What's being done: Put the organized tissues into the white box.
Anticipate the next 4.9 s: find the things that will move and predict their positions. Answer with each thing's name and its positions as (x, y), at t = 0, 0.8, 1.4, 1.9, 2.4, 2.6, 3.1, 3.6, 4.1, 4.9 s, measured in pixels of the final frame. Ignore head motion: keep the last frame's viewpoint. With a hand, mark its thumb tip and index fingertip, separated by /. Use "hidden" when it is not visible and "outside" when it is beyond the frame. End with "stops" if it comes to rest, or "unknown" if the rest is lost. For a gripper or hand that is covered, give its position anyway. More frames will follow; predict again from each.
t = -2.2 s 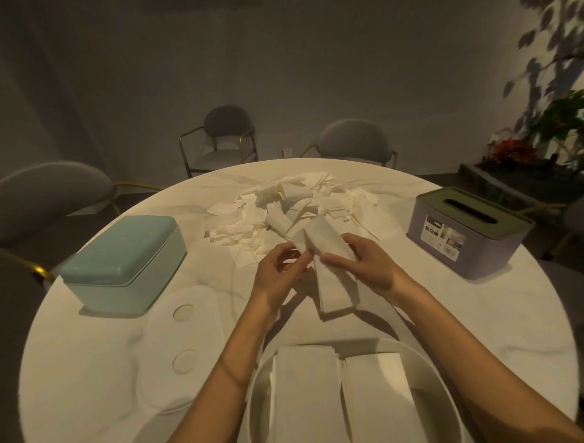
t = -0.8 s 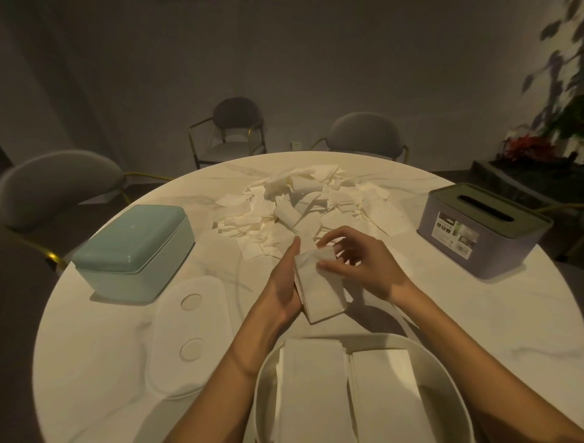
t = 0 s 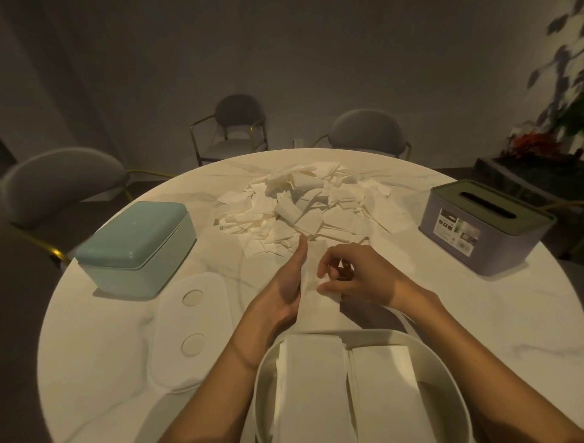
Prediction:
stack of folded white tissues: (318, 290) (327, 290) (329, 287) (326, 291) (311, 284) (316, 276) (324, 296) (327, 293) (331, 281) (325, 278)
left hand: (304, 235)/(340, 258) (303, 231)/(346, 252) (294, 232)/(338, 250) (294, 247)/(316, 246) (275, 235)/(295, 238) (290, 228)/(322, 245) (300, 233)/(341, 254) (297, 237)/(336, 261) (310, 235)/(344, 254) (326, 238)/(360, 258)
right hand: (316, 285)/(320, 274) (331, 255)/(324, 253) (331, 256)/(323, 239) (322, 266)/(327, 254) (328, 287)/(325, 279) (324, 261)/(318, 254) (316, 273)/(323, 257) (318, 268)/(326, 256) (327, 251)/(334, 244) (336, 254)/(334, 253)

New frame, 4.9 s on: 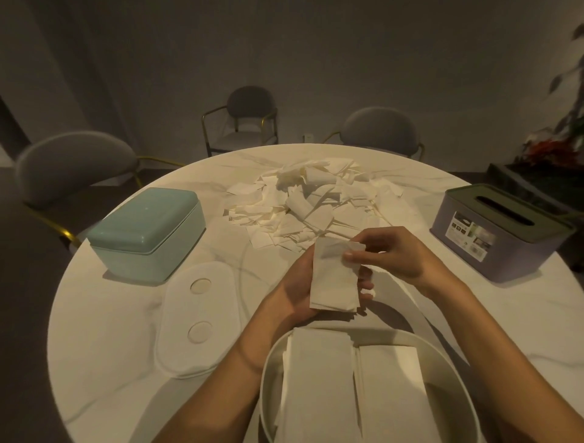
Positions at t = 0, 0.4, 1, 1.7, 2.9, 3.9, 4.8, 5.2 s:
stack of folded white tissues: (335, 275) (319, 261) (310, 255) (331, 276) (339, 269) (334, 268) (306, 252) (308, 253)
left hand: (338, 235)/(371, 257) (318, 223)/(337, 239) (301, 218)/(324, 233) (322, 233)/(353, 247) (334, 237)/(352, 247) (316, 223)/(360, 244) (305, 215)/(320, 227) (302, 221)/(320, 228)
right hand: (347, 251)/(345, 250) (344, 234)/(352, 210) (357, 217)/(346, 207) (335, 241)/(333, 237) (352, 229)/(351, 221) (350, 244)/(347, 237) (327, 176)/(322, 166) (357, 181)/(351, 170)

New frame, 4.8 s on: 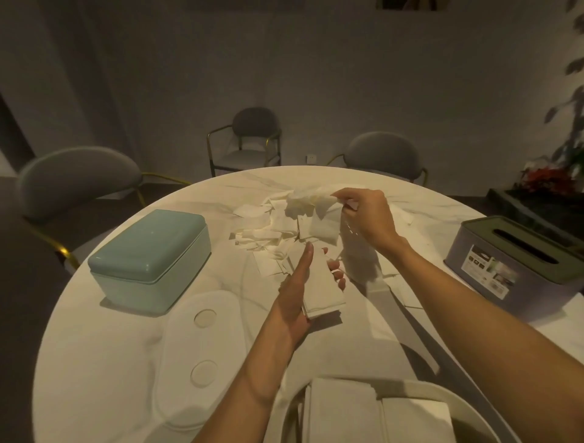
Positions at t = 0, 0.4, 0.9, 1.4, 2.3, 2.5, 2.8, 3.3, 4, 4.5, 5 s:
stack of folded white tissues: (319, 284) (321, 285) (351, 301) (360, 302) (357, 307) (352, 302) (344, 299) (344, 300) (354, 307) (347, 303) (354, 306)
left hand: (319, 245)/(334, 257) (316, 251)/(334, 258) (334, 262)/(367, 273) (344, 257)/(387, 277) (349, 258)/(391, 291) (339, 258)/(380, 281) (324, 253)/(364, 267) (325, 252)/(357, 269) (358, 273)/(380, 287) (340, 260)/(367, 273) (367, 299)/(380, 289)
right hand: (340, 203)/(335, 192) (375, 212)/(368, 200) (382, 263)/(373, 251) (377, 264)/(367, 255) (413, 226)/(403, 219) (411, 233)/(398, 217) (357, 298)/(354, 276) (381, 259)/(374, 256) (377, 266)/(379, 263) (378, 268)/(372, 260) (381, 260)/(377, 247)

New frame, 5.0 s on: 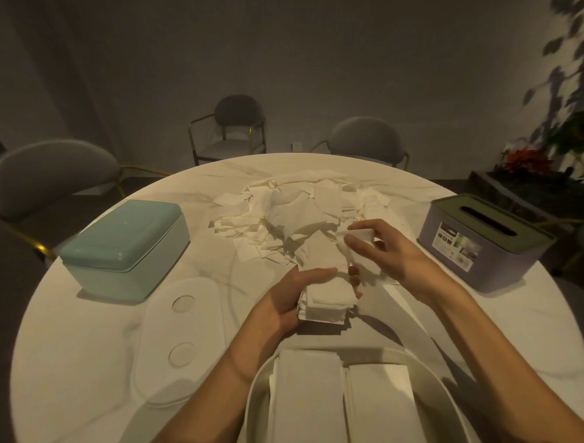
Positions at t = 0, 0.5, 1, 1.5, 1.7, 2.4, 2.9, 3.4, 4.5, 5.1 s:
stack of folded white tissues: (327, 284) (327, 282) (328, 289) (332, 295) (325, 286) (309, 271) (307, 272) (312, 276) (302, 274) (302, 276)
left hand: (339, 277)/(350, 267) (325, 244)/(344, 260) (335, 248)/(353, 270) (353, 298)/(364, 285) (346, 280)/(350, 267) (317, 248)/(324, 244) (322, 259)/(319, 244) (304, 237)/(324, 246) (328, 262)/(318, 244) (322, 269)/(327, 258)
right hand: (348, 239)/(347, 227) (336, 244)/(327, 240) (335, 253)/(333, 249) (368, 219)/(362, 217) (367, 217)/(359, 210) (337, 250)/(339, 244) (328, 255)/(333, 245) (348, 249)/(336, 237) (337, 254)/(335, 242) (345, 241)/(342, 235)

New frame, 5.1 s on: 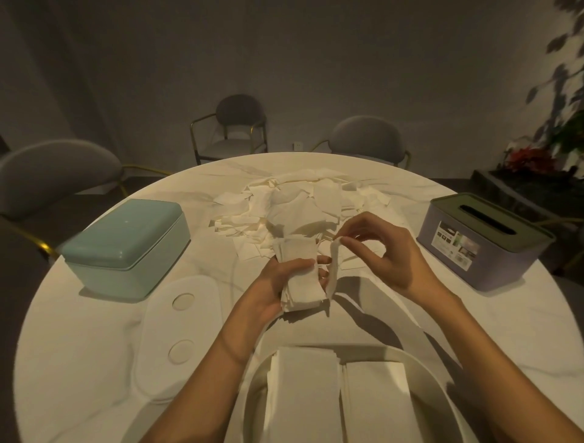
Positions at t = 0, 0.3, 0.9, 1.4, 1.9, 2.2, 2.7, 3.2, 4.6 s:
stack of folded white tissues: (301, 275) (317, 292) (319, 295) (317, 273) (313, 277) (316, 278) (317, 279) (329, 278) (385, 406)
left hand: (320, 267)/(326, 257) (338, 257)/(338, 266) (337, 256)/(352, 274) (313, 278)/(303, 263) (299, 256)/(306, 252) (302, 257)/(307, 251) (305, 283)/(299, 260) (316, 281)/(306, 259) (359, 335)/(334, 295)
right hand: (343, 240)/(340, 234) (329, 254)/(320, 251) (324, 275)/(318, 245) (332, 275)/(331, 260) (324, 286)/(318, 243) (325, 279)/(322, 245) (336, 281)/(333, 252) (360, 278)/(355, 258) (376, 285)/(383, 261)

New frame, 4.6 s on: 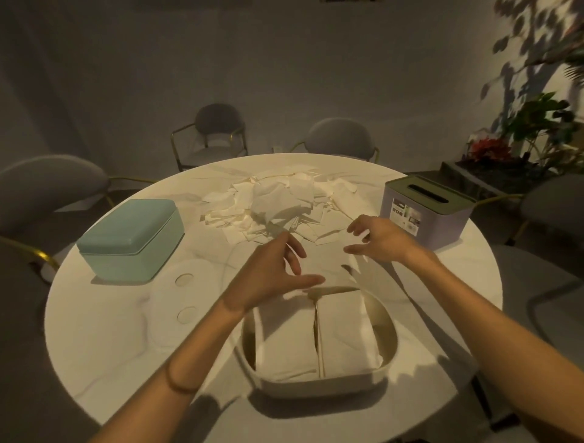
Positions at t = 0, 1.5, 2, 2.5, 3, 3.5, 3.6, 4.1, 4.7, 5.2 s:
loose bunch of white tissues: (327, 228) (310, 228) (308, 240) (320, 213) (300, 244) (303, 250) (302, 254) (300, 249) (306, 250) (306, 252)
left hand: (324, 278)/(306, 254) (293, 211)/(289, 217) (300, 228)/(294, 223) (254, 200)/(273, 212) (290, 222)/(303, 221) (291, 224)/(302, 234) (291, 225)/(313, 232) (301, 237)/(309, 235) (290, 221)/(316, 223) (280, 219)/(313, 222)
right hand: (343, 251)/(348, 233) (326, 206)/(327, 205) (312, 216)/(311, 213) (329, 194)/(323, 189) (309, 219)/(314, 215) (313, 221)/(306, 221) (307, 226)/(304, 225) (325, 219)/(325, 213) (303, 228)/(308, 216) (306, 230)/(310, 219)

